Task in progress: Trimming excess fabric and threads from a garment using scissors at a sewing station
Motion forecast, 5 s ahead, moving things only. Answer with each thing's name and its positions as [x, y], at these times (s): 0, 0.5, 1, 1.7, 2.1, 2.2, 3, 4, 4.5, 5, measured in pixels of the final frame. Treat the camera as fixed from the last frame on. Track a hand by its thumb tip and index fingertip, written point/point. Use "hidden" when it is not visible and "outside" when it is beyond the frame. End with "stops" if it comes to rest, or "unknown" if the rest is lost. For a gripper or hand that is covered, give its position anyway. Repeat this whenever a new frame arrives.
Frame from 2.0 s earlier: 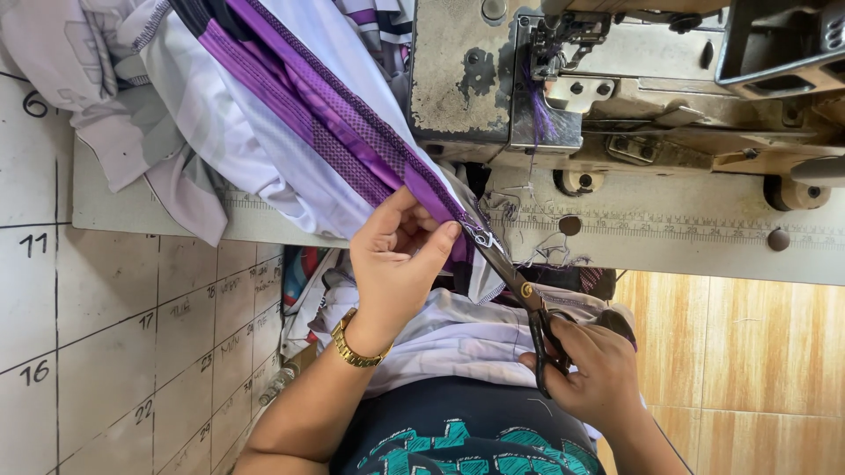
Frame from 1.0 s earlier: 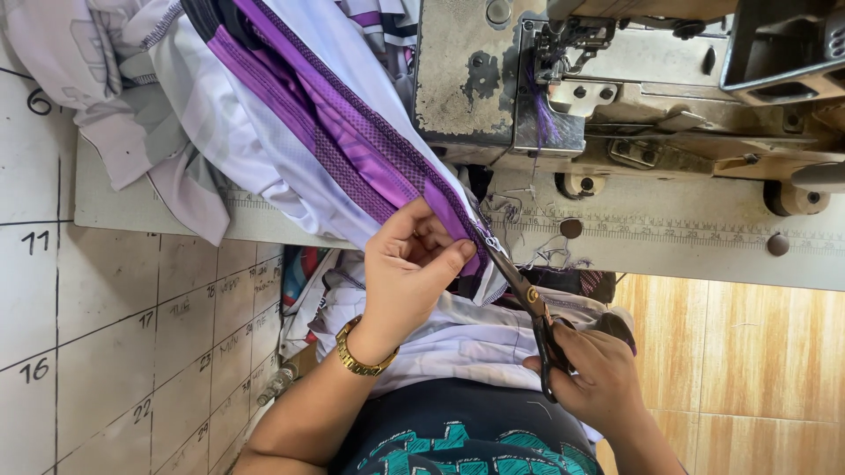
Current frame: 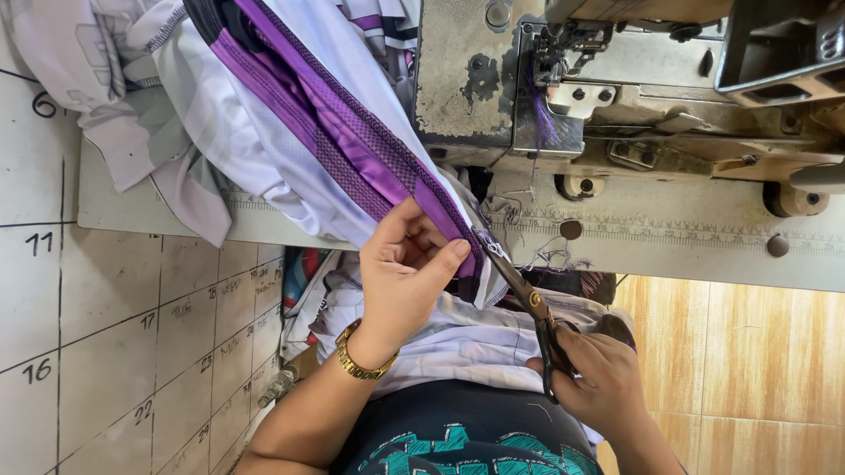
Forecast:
white jersey with purple and black hem: [327, 135] [330, 135] [334, 138] [334, 138] [335, 140] [335, 141] [336, 144] [341, 150] stops
left hand: [463, 245]/[441, 200] [480, 260]/[465, 241] [488, 265]/[469, 240] [465, 239]/[439, 210] [478, 252]/[457, 235] [478, 252]/[456, 239] [471, 243]/[446, 194] [477, 245]/[456, 204] [481, 254]/[448, 183] [466, 233]/[441, 182]

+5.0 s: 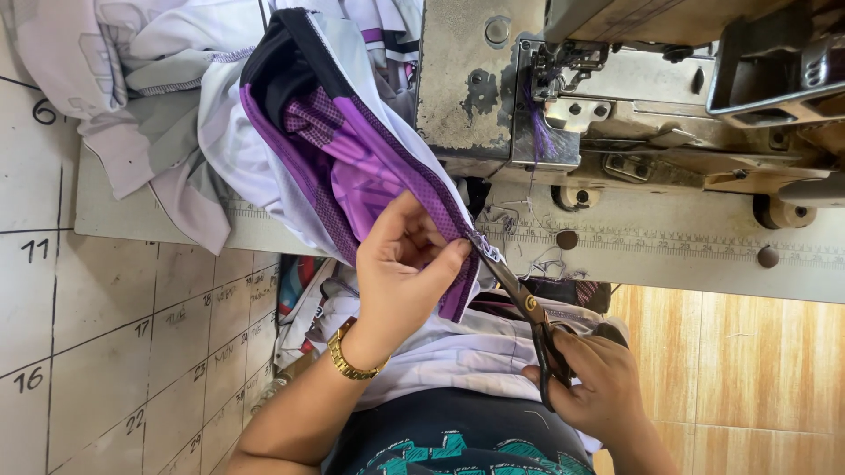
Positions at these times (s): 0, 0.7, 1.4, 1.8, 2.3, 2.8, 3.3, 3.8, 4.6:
white jersey with purple and black hem: [343, 165] [344, 169] [341, 171] [342, 171] [344, 175] [346, 177] [335, 176] [338, 182] [338, 186]
left hand: [465, 244]/[441, 194] [475, 257]/[454, 206] [468, 249]/[444, 196] [464, 245]/[437, 189] [474, 253]/[449, 211] [481, 266]/[446, 197] [455, 239]/[396, 152] [465, 252]/[414, 169] [472, 261]/[415, 171]
right hand: [525, 365]/[548, 351] [528, 354]/[548, 347] [528, 353]/[547, 344] [522, 365]/[549, 348] [525, 352]/[543, 341] [519, 349]/[537, 331] [532, 359]/[553, 355] [522, 361]/[551, 336] [531, 351]/[559, 351]

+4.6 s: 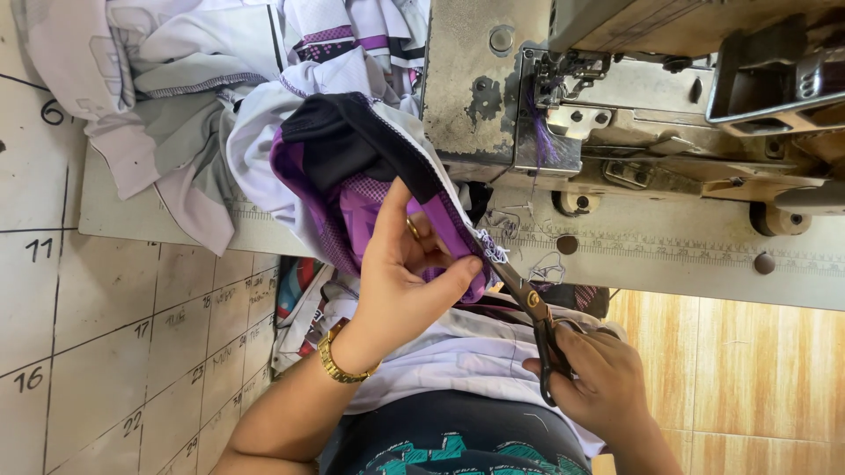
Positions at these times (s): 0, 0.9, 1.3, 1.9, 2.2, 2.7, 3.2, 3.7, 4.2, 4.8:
left hand: [474, 263]/[419, 174] [465, 252]/[403, 164] [464, 251]/[404, 165] [479, 281]/[424, 185] [486, 287]/[438, 190] [487, 289]/[436, 193] [446, 236]/[424, 212] [461, 255]/[440, 241] [469, 264]/[449, 254] [452, 248]/[408, 268]
right hand: [531, 353]/[558, 354] [528, 363]/[561, 346] [534, 358]/[563, 349] [517, 357]/[550, 335] [515, 358]/[546, 329] [524, 341]/[544, 324] [534, 352]/[565, 353] stops

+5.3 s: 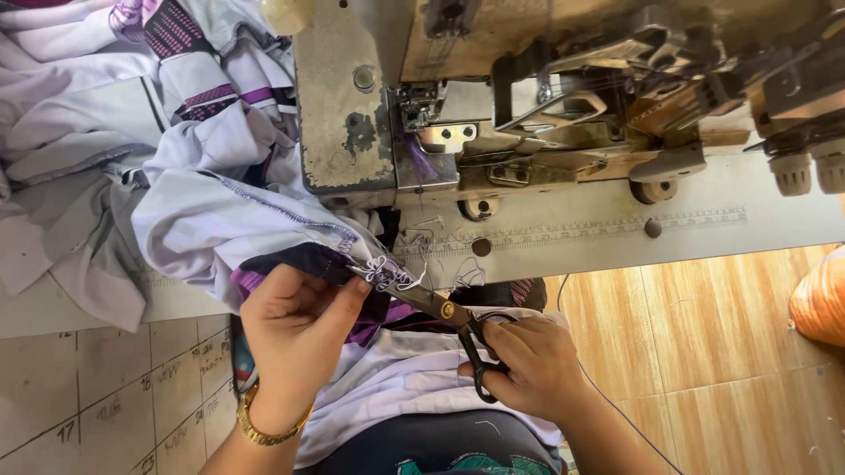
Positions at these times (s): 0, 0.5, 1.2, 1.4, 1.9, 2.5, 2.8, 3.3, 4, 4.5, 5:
black-handled tailor's scissors: [448, 310] [456, 309] [449, 312] [450, 310] [456, 310] [451, 310] [452, 309] [451, 302] [481, 257] [556, 303] [551, 223]
white jersey with purple and black hem: [257, 235] [254, 228] [256, 236] [251, 238] [251, 237] [245, 246] [245, 245] [248, 245] [238, 237] [245, 237] [261, 259]
left hand: [362, 282]/[331, 300] [339, 266]/[322, 255] [340, 276]/[330, 275] [353, 271]/[325, 282] [363, 269]/[335, 290] [372, 273]/[345, 295] [370, 273]/[345, 293] [376, 273]/[349, 299] [323, 257]/[293, 196] [392, 273]/[387, 234] [161, 212]/[138, 242]
right hand: [457, 364]/[489, 343] [464, 357]/[491, 338] [461, 358]/[488, 339] [464, 356]/[488, 339] [463, 364]/[493, 340] [465, 356]/[494, 340] [471, 351]/[493, 341] [466, 339]/[495, 329] [538, 299]/[538, 279] [601, 366]/[606, 318] [620, 244]/[600, 214]

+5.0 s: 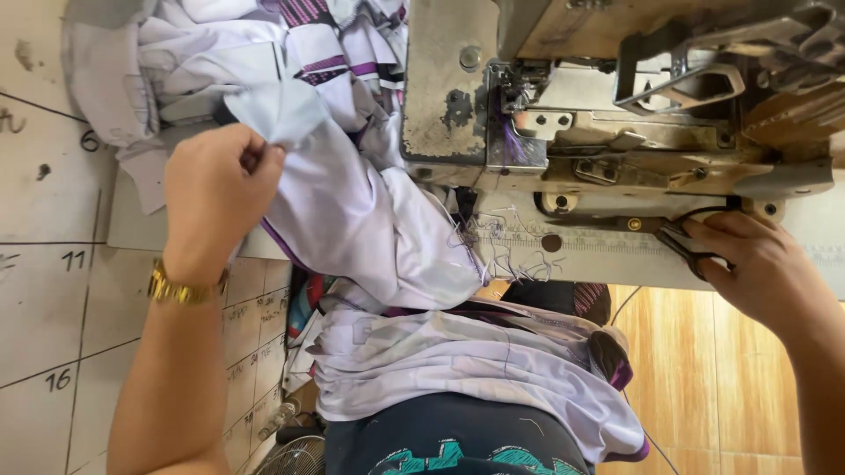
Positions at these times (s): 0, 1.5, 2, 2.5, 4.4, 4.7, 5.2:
white jersey with purple and black hem: [350, 211] [434, 443] [597, 368] [491, 422] [457, 373] stops
white jersey with grey, purple and black panels: hidden hidden hidden hidden [385, 190] [461, 222] [413, 232]
left hand: [278, 155]/[258, 177] [147, 270]/[182, 226] [390, 346]/[397, 310] [286, 411]/[247, 417] [338, 88]/[382, 100] [465, 248]/[424, 144] [216, 105]/[231, 92]

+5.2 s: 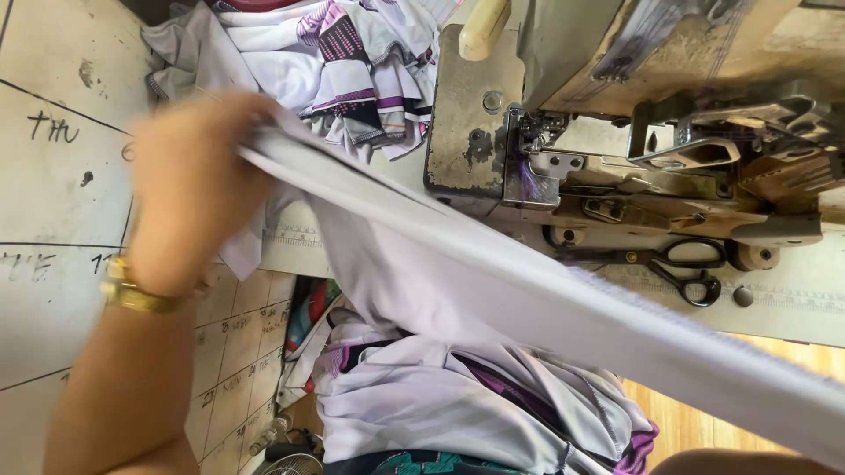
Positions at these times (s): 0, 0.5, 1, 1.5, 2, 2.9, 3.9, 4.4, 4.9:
white jersey with grey, purple and black panels: [436, 257] [393, 203] [355, 167] [351, 170] [353, 164] [357, 185] [376, 139] [364, 109] [345, 120]

